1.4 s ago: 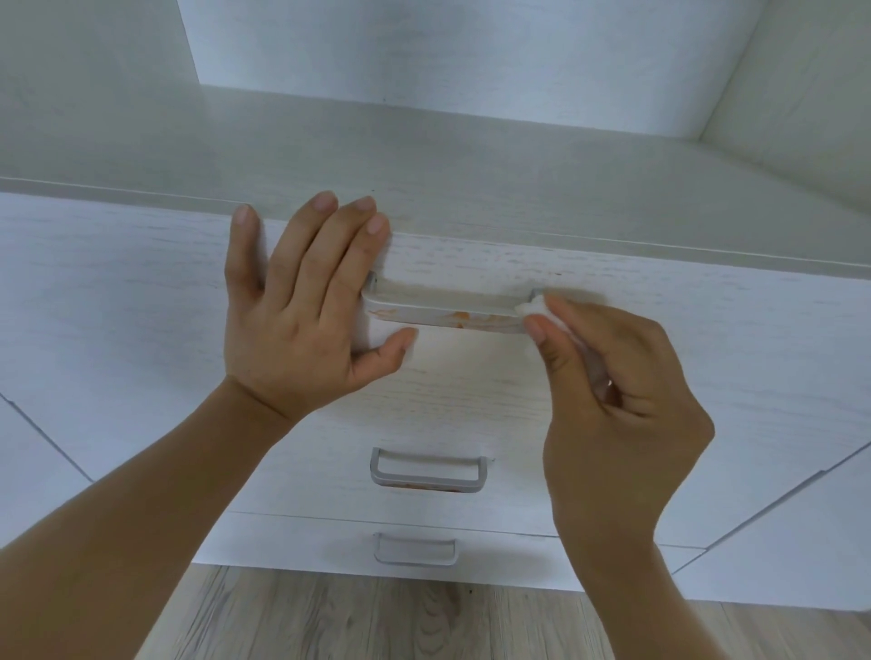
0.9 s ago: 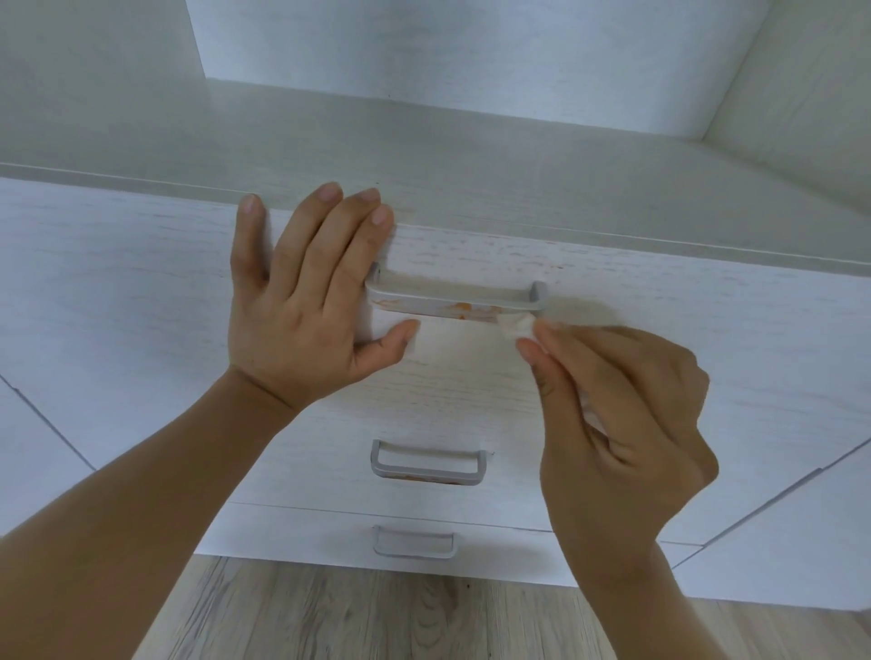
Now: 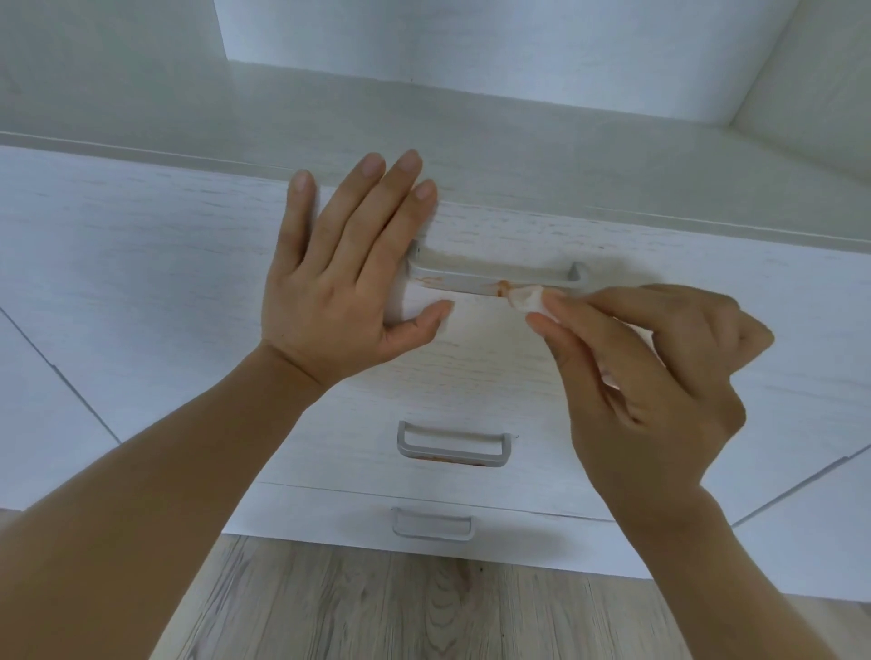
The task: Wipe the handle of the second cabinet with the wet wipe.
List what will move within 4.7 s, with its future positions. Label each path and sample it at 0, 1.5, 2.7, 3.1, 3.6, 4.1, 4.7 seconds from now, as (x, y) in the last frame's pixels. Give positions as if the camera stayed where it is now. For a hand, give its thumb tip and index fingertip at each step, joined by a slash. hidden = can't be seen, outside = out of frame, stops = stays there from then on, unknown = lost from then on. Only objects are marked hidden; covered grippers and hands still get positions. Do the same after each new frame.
crumpled white wet wipe: (529, 299) (444, 285) (428, 291) (421, 299) (404, 281) (416, 285) (541, 306)
left hand: (446, 277)/(409, 162) (406, 295)/(380, 175) (404, 297)/(373, 176) (400, 289)/(365, 174) (405, 295)/(365, 172) stops
right hand: (545, 299)/(558, 290) (469, 279)/(476, 264) (449, 285)/(459, 275) (404, 247)/(409, 261) (426, 273)/(435, 262) (446, 274)/(451, 263) (569, 285)/(588, 268)

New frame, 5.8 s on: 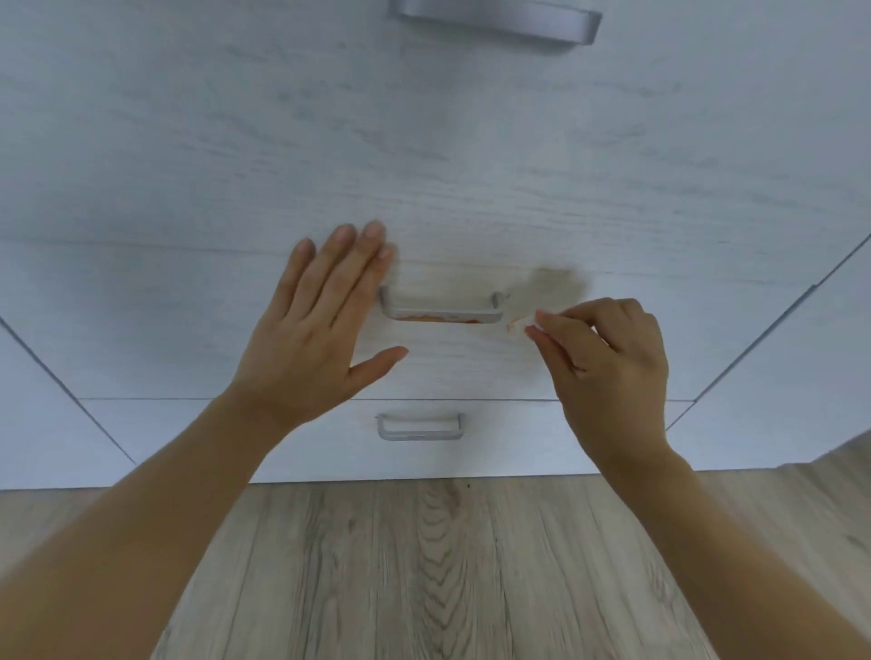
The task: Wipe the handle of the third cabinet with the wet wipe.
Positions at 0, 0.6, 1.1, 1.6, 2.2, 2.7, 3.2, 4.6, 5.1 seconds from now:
crumpled white wet wipe: (521, 325) (497, 308) (494, 309) (496, 309) (499, 316) (483, 316) (476, 317) (459, 317) (450, 319)
right hand: (541, 321)/(545, 315) (508, 310)/(511, 283) (498, 316)/(510, 289) (500, 321)/(515, 298) (501, 324)/(515, 304) (492, 319)/(495, 312) (490, 318)/(496, 304) (471, 315)/(468, 310) (465, 314)/(464, 309)

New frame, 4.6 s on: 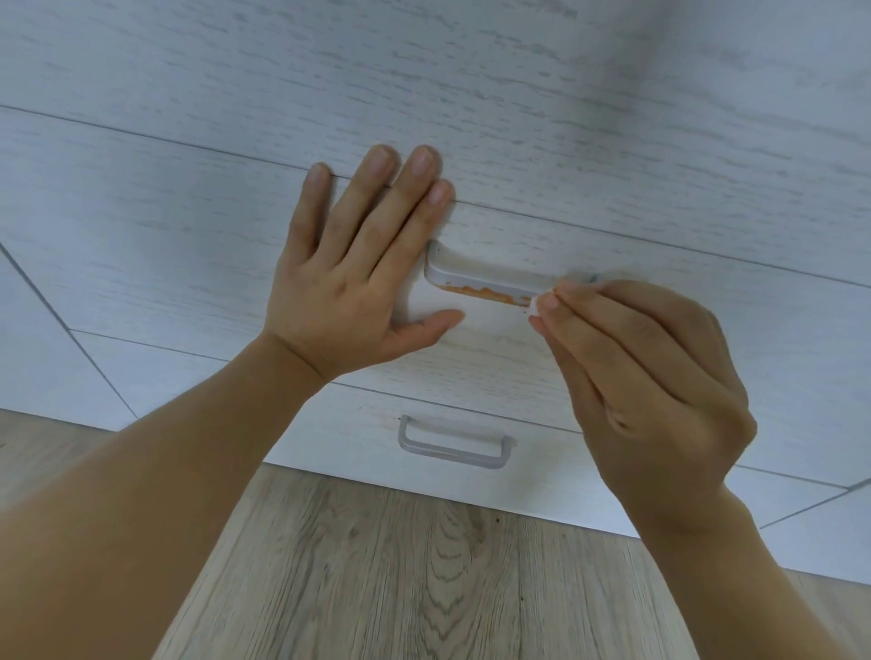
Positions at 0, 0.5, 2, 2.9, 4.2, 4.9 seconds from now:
crumpled white wet wipe: (538, 303) (524, 304) (511, 294) (507, 287) (449, 276) (462, 280)
left hand: (461, 286)/(424, 158) (462, 286)/(425, 157) (460, 287)/(428, 160) (458, 284)/(427, 161) (431, 276)/(427, 158) (428, 276)/(426, 162)
right hand: (556, 302)/(554, 294) (547, 300)/(548, 292) (517, 294)/(522, 282) (520, 291)/(523, 281) (472, 279)/(475, 268) (478, 282)/(481, 271)

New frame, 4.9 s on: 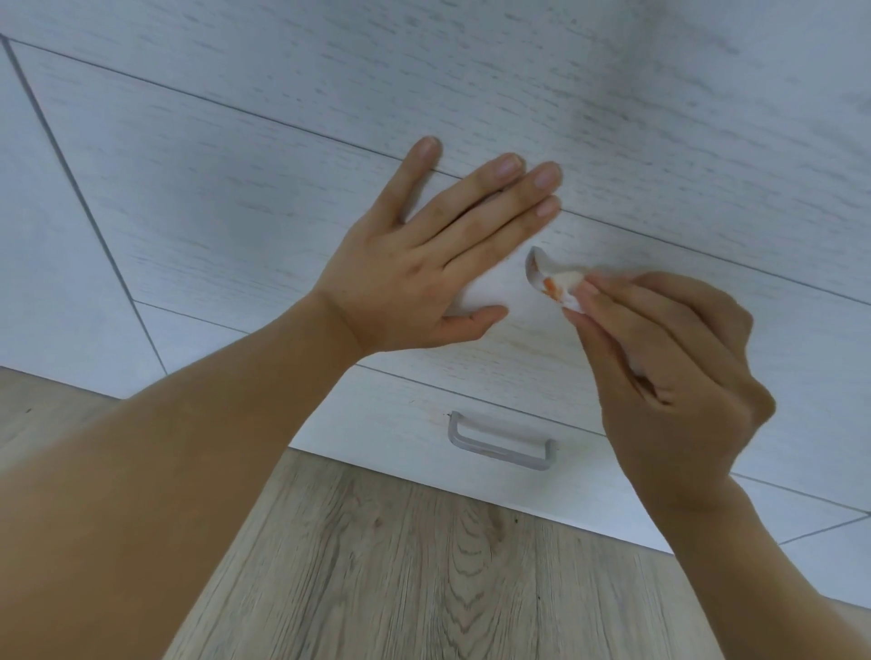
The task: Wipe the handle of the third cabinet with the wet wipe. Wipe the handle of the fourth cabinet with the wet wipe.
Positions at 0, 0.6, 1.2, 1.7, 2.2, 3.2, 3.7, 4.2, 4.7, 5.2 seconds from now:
crumpled white wet wipe: (563, 288) (539, 285) (519, 281) (495, 268) (502, 282) (558, 293) (635, 320) (687, 377) (563, 467) (521, 476)
left hand: (511, 280)/(537, 172) (502, 282)/(504, 152) (502, 283)/(500, 154) (502, 284)/(500, 156) (501, 285)/(502, 157) (500, 286)/(500, 156) (499, 283)/(500, 153) (489, 329)/(479, 220) (462, 416)/(450, 330) (462, 408)/(446, 329)
right hand: (581, 291)/(584, 281) (552, 285)/(554, 271) (546, 284)/(543, 267) (526, 261)/(514, 260) (529, 283)/(523, 267) (590, 297)/(591, 287) (667, 323)/(672, 311) (714, 386)/(712, 375) (585, 470)/(579, 455) (536, 476)/(539, 472)

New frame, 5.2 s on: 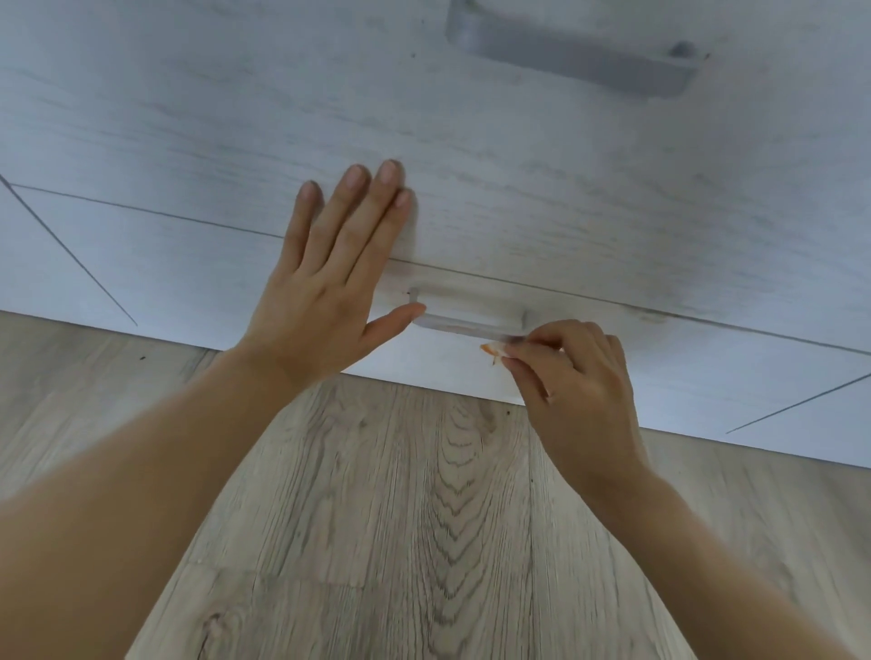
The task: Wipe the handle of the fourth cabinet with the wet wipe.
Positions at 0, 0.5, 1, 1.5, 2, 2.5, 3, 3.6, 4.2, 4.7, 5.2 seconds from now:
crumpled white wet wipe: (495, 351) (487, 346) (503, 346) (516, 348) (508, 348) (523, 345) (514, 349) (503, 350) (470, 330) (458, 332) (451, 329)
left hand: (420, 279)/(383, 174) (431, 275)/(385, 176) (429, 275)/(386, 175) (429, 273)/(381, 173) (421, 311)/(381, 205) (421, 306)/(377, 207) (418, 302)/(372, 206) (413, 307)/(375, 207) stops
right hand: (513, 350)/(515, 345) (504, 331)/(510, 324) (518, 337)/(525, 325) (531, 335)/(530, 327) (526, 332)/(528, 325) (540, 324)/(542, 321) (525, 332)/(527, 329) (509, 318)/(506, 320) (470, 324)/(475, 313) (474, 319)/(471, 320) (466, 315)/(467, 318)

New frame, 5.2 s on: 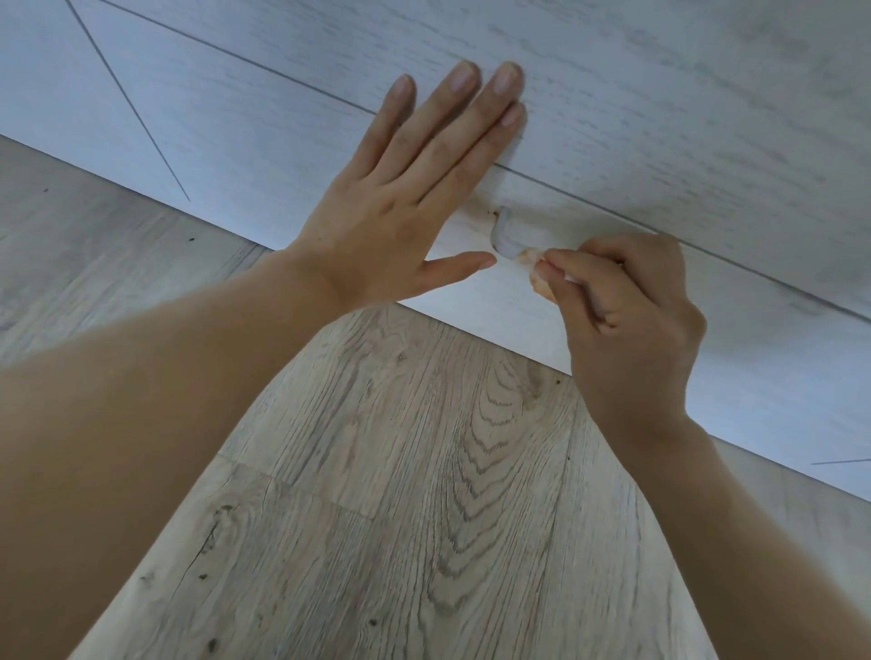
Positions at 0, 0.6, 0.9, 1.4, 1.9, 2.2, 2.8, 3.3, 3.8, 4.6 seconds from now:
crumpled white wet wipe: (536, 268) (518, 261) (520, 256) (505, 249) (500, 248) (485, 230) (485, 222) (497, 243) (516, 253) (518, 259)
left hand: (496, 232)/(491, 91) (451, 248)/(466, 125) (444, 246)/(459, 136) (448, 248)/(464, 137) (453, 255)/(464, 138) (454, 250)/(466, 134) (460, 246)/(467, 137) (459, 247)/(468, 135) (459, 253)/(468, 135) (464, 252)/(464, 139)
right hand: (560, 255)/(560, 259) (541, 250)/(537, 255) (540, 243)/(537, 247) (524, 244)/(522, 248) (521, 243)/(519, 250) (508, 226)/(509, 239) (499, 214)/(502, 234) (514, 241)/(516, 241) (531, 250)/(532, 245) (500, 232)/(509, 237)

